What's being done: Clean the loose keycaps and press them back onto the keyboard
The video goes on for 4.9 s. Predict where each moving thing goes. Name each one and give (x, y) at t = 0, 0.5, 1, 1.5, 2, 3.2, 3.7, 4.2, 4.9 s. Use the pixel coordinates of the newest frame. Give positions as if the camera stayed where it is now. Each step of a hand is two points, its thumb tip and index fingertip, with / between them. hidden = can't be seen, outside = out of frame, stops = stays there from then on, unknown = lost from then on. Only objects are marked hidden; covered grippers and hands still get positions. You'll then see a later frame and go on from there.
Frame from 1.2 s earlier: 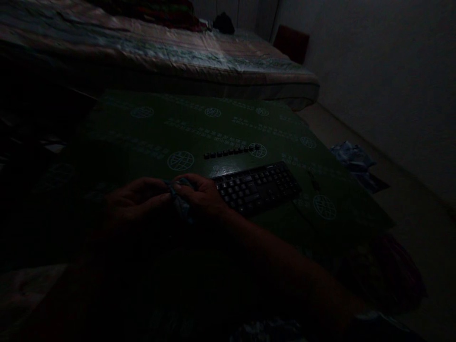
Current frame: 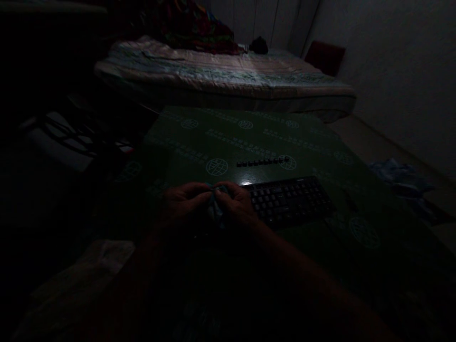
blue patterned cloth: (216, 204) (215, 209) (211, 209) (214, 210) (214, 209) (209, 208) (200, 211) (187, 232) (201, 240)
black keycap: hidden hidden hidden hidden hidden hidden (196, 191) (198, 190) (212, 199)
left hand: (213, 194)/(211, 190) (212, 199)/(208, 196) (209, 202)/(205, 201) (210, 206)/(206, 206) (210, 205)/(203, 200) (205, 194)/(206, 194) (196, 188)/(195, 188) (199, 189)/(194, 188) (210, 202)/(206, 198)
right hand: (216, 194)/(212, 191) (215, 203)/(209, 198) (214, 206)/(209, 201) (214, 205)/(209, 202) (215, 203)/(210, 202) (211, 205)/(204, 199) (205, 212)/(199, 201) (181, 255)/(183, 238) (217, 205)/(209, 200)

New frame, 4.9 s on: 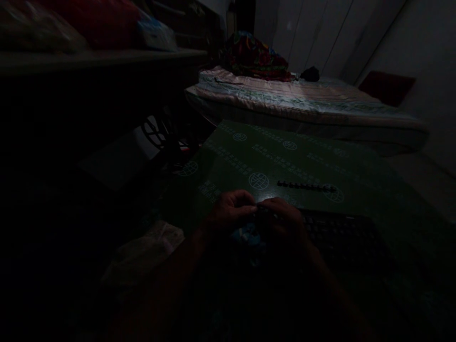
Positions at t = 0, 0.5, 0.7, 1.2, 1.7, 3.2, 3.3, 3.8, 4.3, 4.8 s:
black keycap: (259, 208) (261, 207) (271, 206) (272, 205) hidden hidden hidden hidden hidden hidden
left hand: (258, 210)/(253, 206) (261, 216)/(259, 209) (261, 211)/(258, 205) (259, 211)/(256, 207) (258, 213)/(260, 213) stops
right hand: (263, 215)/(256, 208) (264, 220)/(260, 216) (274, 210)/(273, 209) (276, 210)/(274, 210) (279, 210)/(274, 210) (277, 209)/(276, 213) (277, 210)/(278, 215) (277, 214)/(274, 218) (267, 219)/(271, 222) (275, 214)/(272, 208)

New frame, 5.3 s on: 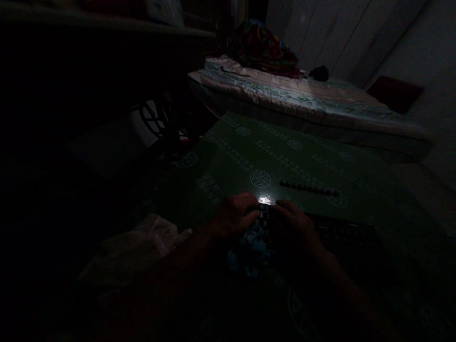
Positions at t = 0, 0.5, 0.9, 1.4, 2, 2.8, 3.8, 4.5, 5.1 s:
blue patterned cloth: (249, 253) (249, 253) (249, 253) (249, 253) (249, 253) (241, 246) (257, 214) (266, 209) (267, 207)
black keycap: (282, 183) (282, 183) (276, 188) (269, 194) (265, 195) (257, 197) hidden hidden hidden
left hand: (258, 214)/(261, 215) (257, 212)/(259, 215) (257, 213)/(260, 216) (258, 209)/(260, 210) (262, 205)/(258, 201) (257, 197)/(254, 192) (254, 212)/(250, 201) (260, 209)/(257, 206) (260, 206)/(260, 201)
right hand: (274, 217)/(270, 209) (287, 195)/(282, 190) (286, 182)/(285, 184) (277, 188)/(274, 188) (260, 210)/(257, 205) (242, 247)/(239, 240) (254, 223)/(250, 202) (258, 211)/(255, 203) (266, 201)/(257, 196)

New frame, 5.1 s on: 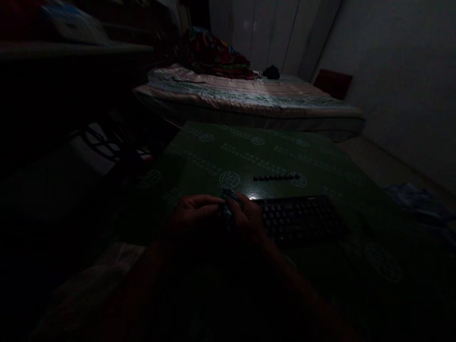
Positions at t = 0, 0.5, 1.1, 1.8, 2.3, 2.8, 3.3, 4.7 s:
blue patterned cloth: (227, 207) (223, 206) (226, 208) (216, 213) (210, 218) (197, 263) (215, 264) (215, 264)
black keycap: hidden hidden hidden hidden (211, 197) (210, 196) (216, 202) (225, 202)
left hand: (222, 208)/(223, 204) (222, 202)/(221, 195) (224, 204)/(220, 200) (217, 203)/(212, 200) (212, 196)/(207, 195) (210, 196)/(208, 195) (216, 202)/(215, 200) (227, 205)/(225, 200)
right hand: (228, 202)/(221, 199) (225, 213)/(219, 193) (227, 213)/(220, 200) (218, 226)/(213, 201) (213, 232)/(207, 211) (196, 279)/(202, 266) (209, 250)/(215, 243) (226, 209)/(221, 204)

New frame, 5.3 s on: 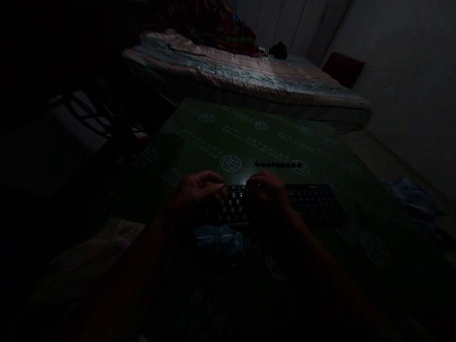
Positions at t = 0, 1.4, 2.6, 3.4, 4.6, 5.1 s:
left hand: (225, 186)/(222, 184) (226, 192)/(224, 190) (227, 194)/(225, 191) (228, 194)/(226, 192) (225, 190)/(221, 188) (223, 190)/(220, 188)
right hand: (250, 187)/(247, 188) (254, 191)/(252, 195) (255, 192)/(254, 196) (248, 198)/(247, 198) (263, 193)/(257, 190) (263, 174)/(260, 172)

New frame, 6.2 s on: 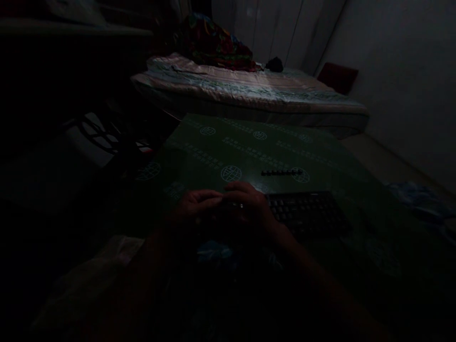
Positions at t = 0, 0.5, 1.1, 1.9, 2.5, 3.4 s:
blue patterned cloth: (216, 256) (216, 256) (206, 261) (250, 218) (224, 199) (226, 194)
black keycap: hidden hidden (216, 190) (224, 197) hidden hidden
left hand: (223, 201)/(224, 198) (223, 205)/(224, 198) (220, 197)/(219, 190) (226, 203)/(227, 195) (226, 203)/(226, 196) (227, 199)/(225, 191)
right hand: (226, 207)/(221, 201) (223, 207)/(218, 199) (211, 283)/(213, 266) (253, 222)/(246, 206) (227, 207)/(217, 192) (229, 202)/(220, 192)

